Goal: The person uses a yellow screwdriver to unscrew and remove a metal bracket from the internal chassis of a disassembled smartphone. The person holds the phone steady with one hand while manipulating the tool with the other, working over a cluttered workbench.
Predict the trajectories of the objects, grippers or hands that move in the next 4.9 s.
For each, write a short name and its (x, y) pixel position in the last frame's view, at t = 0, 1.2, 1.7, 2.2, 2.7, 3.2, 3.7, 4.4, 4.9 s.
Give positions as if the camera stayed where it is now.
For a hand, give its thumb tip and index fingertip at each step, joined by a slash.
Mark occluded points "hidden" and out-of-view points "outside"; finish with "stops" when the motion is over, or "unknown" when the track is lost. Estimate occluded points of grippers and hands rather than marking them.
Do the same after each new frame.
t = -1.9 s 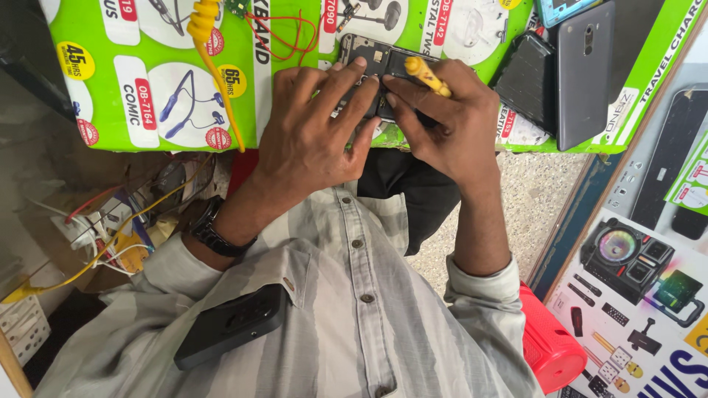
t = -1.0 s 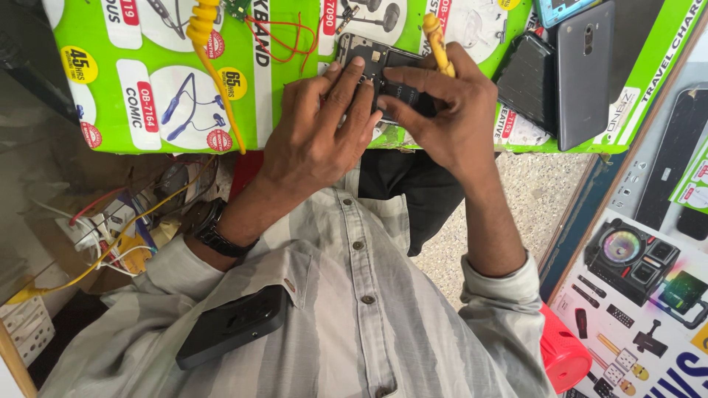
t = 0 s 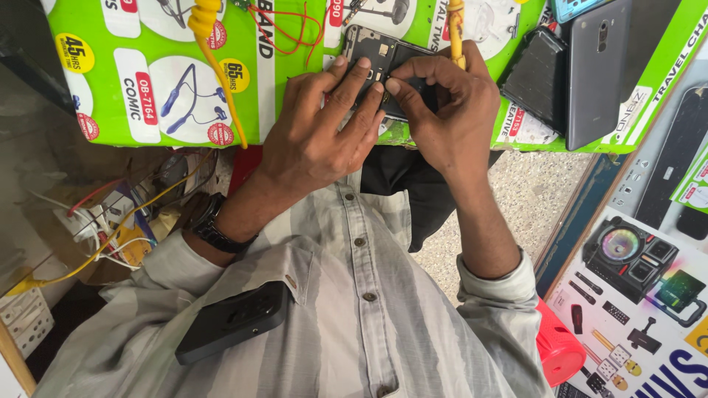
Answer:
yellow screwdriver: (457, 44) (436, 92) (425, 91) (426, 82) (403, 100) (441, 79) (443, 69) (430, 87) (422, 80)
left hand: (371, 115)/(373, 84) (366, 113)/(358, 81) stops
right hand: (388, 86)/(405, 70) (391, 107)/(392, 89) (404, 112)/(388, 93) (418, 108)/(396, 89) (427, 105)/(427, 96) (431, 103)/(411, 91) (390, 101)/(396, 80) (395, 109)/(392, 92) (405, 100)/(390, 92)

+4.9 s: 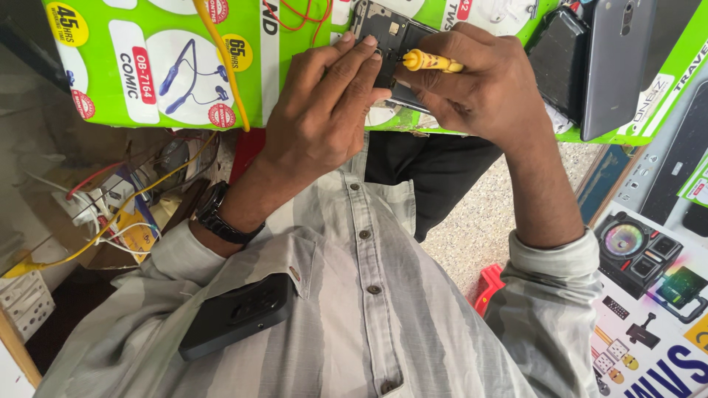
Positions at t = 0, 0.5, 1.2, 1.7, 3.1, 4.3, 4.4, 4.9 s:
yellow screwdriver: (437, 63) (407, 72) (439, 78) (472, 39) (449, 20) (450, 5) (450, 5) (451, 23)
left hand: (379, 91)/(372, 56) (381, 85)/(371, 67) (379, 93)/(373, 54) (376, 92)/(378, 58) (345, 113)/(364, 75) (355, 109)/(363, 78) (359, 109)/(363, 79) (361, 112)/(363, 86)
right hand: (418, 85)/(403, 75) (420, 94)/(427, 90) (412, 96)/(403, 79) (411, 83)/(415, 61) (394, 76)/(403, 56) (388, 64)/(405, 49) (390, 65)/(408, 52) (393, 72)/(408, 58)

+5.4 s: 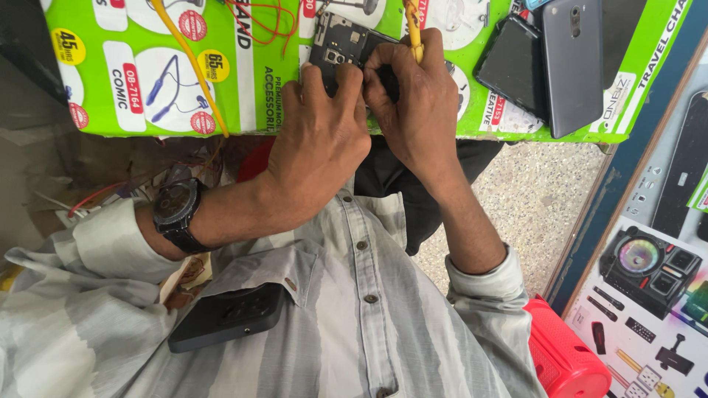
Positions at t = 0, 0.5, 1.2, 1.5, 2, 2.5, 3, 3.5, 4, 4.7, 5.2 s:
yellow screwdriver: (415, 33) (412, 26) (416, 39) (419, 40) (432, 49) (424, 87) (410, 102) (393, 100) (395, 86) (415, 24) (408, 25)
disassembled smartphone with exposed battery: (378, 72) (378, 69) (376, 72) (377, 73) (375, 74) (380, 74) (384, 76) (377, 76) (376, 82) (349, 67) (348, 68)
left hand: (337, 114)/(334, 97) (340, 114)/(334, 101) (333, 123)/(332, 114) (323, 117)/(324, 102) (323, 92)/(341, 92) (333, 123)/(343, 47) (343, 116)/(348, 50) (336, 78)/(343, 41) (331, 110)/(347, 46) (305, 93)/(312, 26) (309, 93)/(311, 35)
right hand: (365, 78)/(377, 62) (359, 69)/(372, 57) (369, 72)/(377, 62) (371, 70)/(375, 62) (379, 76)/(379, 66) (376, 103)/(376, 86) (375, 108)/(372, 86) (363, 110)/(358, 88) (374, 101)/(362, 80) (380, 26)/outside (373, 19)/outside

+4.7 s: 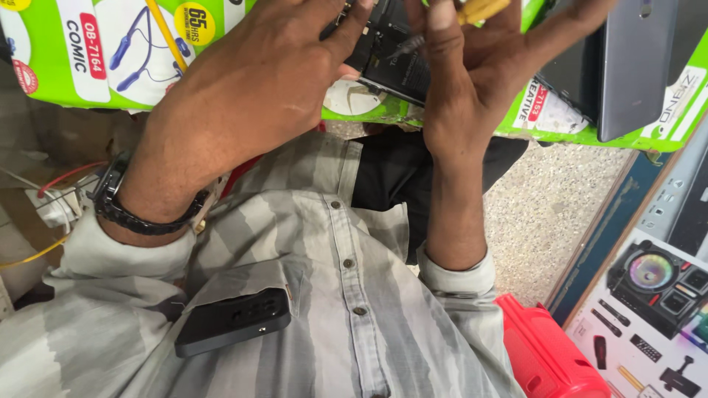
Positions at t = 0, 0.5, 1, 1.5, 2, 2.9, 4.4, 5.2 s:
yellow screwdriver: (481, 8) (471, 8) (470, 7) (472, 15) (485, 18) (522, 40) outside outside
disassembled smartphone with exposed battery: (400, 53) (399, 55) (401, 54) (399, 56) (401, 57) (405, 52) (431, 47) (441, 44)
left hand: (346, 80)/(364, 2) (351, 80)/(360, 13) (336, 75)/(360, 15) (350, 86)/(371, 8) (372, 85)/(371, 14) (370, 92)/(391, 34) (354, 59)/(386, 21) (381, 78)/(402, 23)
right hand: (440, 7)/outside outside (432, 5)/outside (433, 2)/outside (439, 3)/outside (486, 23)/(637, 25) outside outside

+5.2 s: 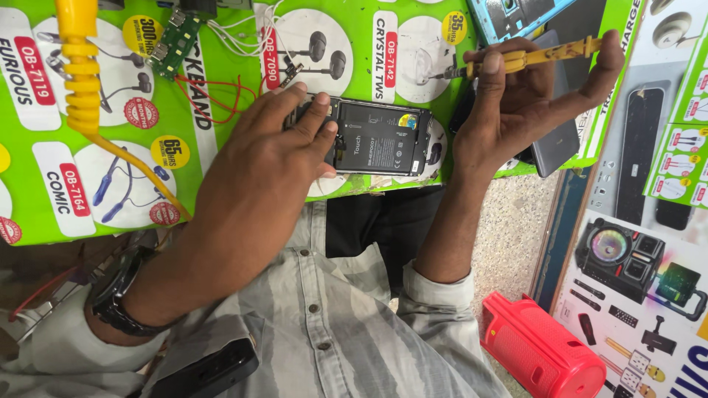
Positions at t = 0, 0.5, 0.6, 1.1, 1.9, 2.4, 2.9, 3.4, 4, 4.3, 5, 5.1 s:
yellow screwdriver: (520, 61) (486, 111) (448, 122) (417, 119) (406, 122) (362, 135) (354, 128) (356, 134) (357, 135) (385, 132) (551, 33) (549, 30)
disassembled smartphone with exposed battery: (364, 134) (359, 141) (355, 139) (341, 138) (341, 139) (339, 140) (336, 138) (335, 147) (335, 142) (346, 135) (360, 132) (359, 134)
left hand: (322, 166)/(330, 122) (327, 176)/(327, 138) (323, 176)/(324, 140) (311, 162)/(314, 124) (314, 168)/(312, 133) (302, 147)/(301, 108) (294, 128)/(290, 124) (292, 130)/(290, 125) (286, 140)/(284, 129) (294, 166)/(291, 128) (299, 161)/(298, 133) (293, 163)/(290, 137)
right hand: (490, 55)/(604, 60) (459, 110)/(591, 105) (416, 117)/(545, 107) (384, 117)/(504, 105) (377, 120)/(490, 109) (371, 137)/(423, 122) (371, 125)/(418, 121) (366, 142)/(448, 133) (350, 155)/(395, 117) (366, 138)/(443, 126) (512, 49)/(624, 47) (510, 51)/(631, 42)

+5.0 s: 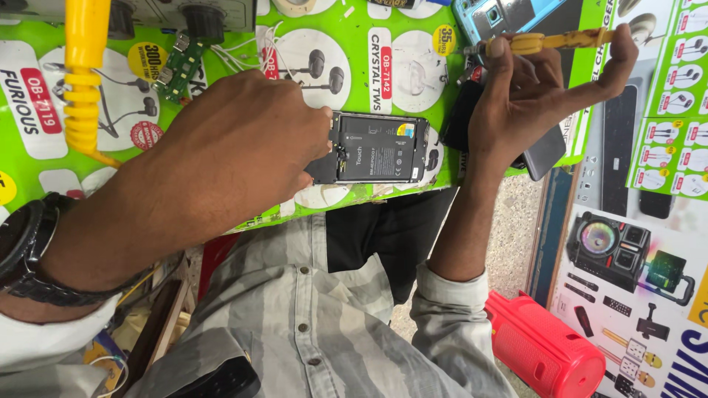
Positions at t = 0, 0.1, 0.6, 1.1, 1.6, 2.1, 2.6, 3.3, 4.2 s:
yellow screwdriver: (534, 43) (532, 40) (433, 145) (403, 143) (407, 139) (404, 137) (405, 135) (418, 141) (413, 141)
disassembled smartphone with exposed battery: (361, 147) (359, 148) (344, 154) (346, 159) (347, 160) (342, 159) (356, 154) (358, 147) (357, 142)
left hand: (302, 179)/(300, 151) (296, 180)/(292, 155) (298, 149)/(292, 150) (298, 150)/(301, 143) (303, 151)/(306, 142) (308, 145)/(304, 139) (327, 156)/(316, 149) (307, 167)/(300, 160) (307, 166)/(303, 163)
right hand: (498, 59)/(603, 55) (497, 60)/(609, 50) (409, 138)/(510, 121) (380, 141)/(473, 113) (382, 138)/(473, 116) (380, 140)/(469, 111) (379, 140)/(473, 109) (395, 143)/(490, 121) (388, 146)/(490, 115)

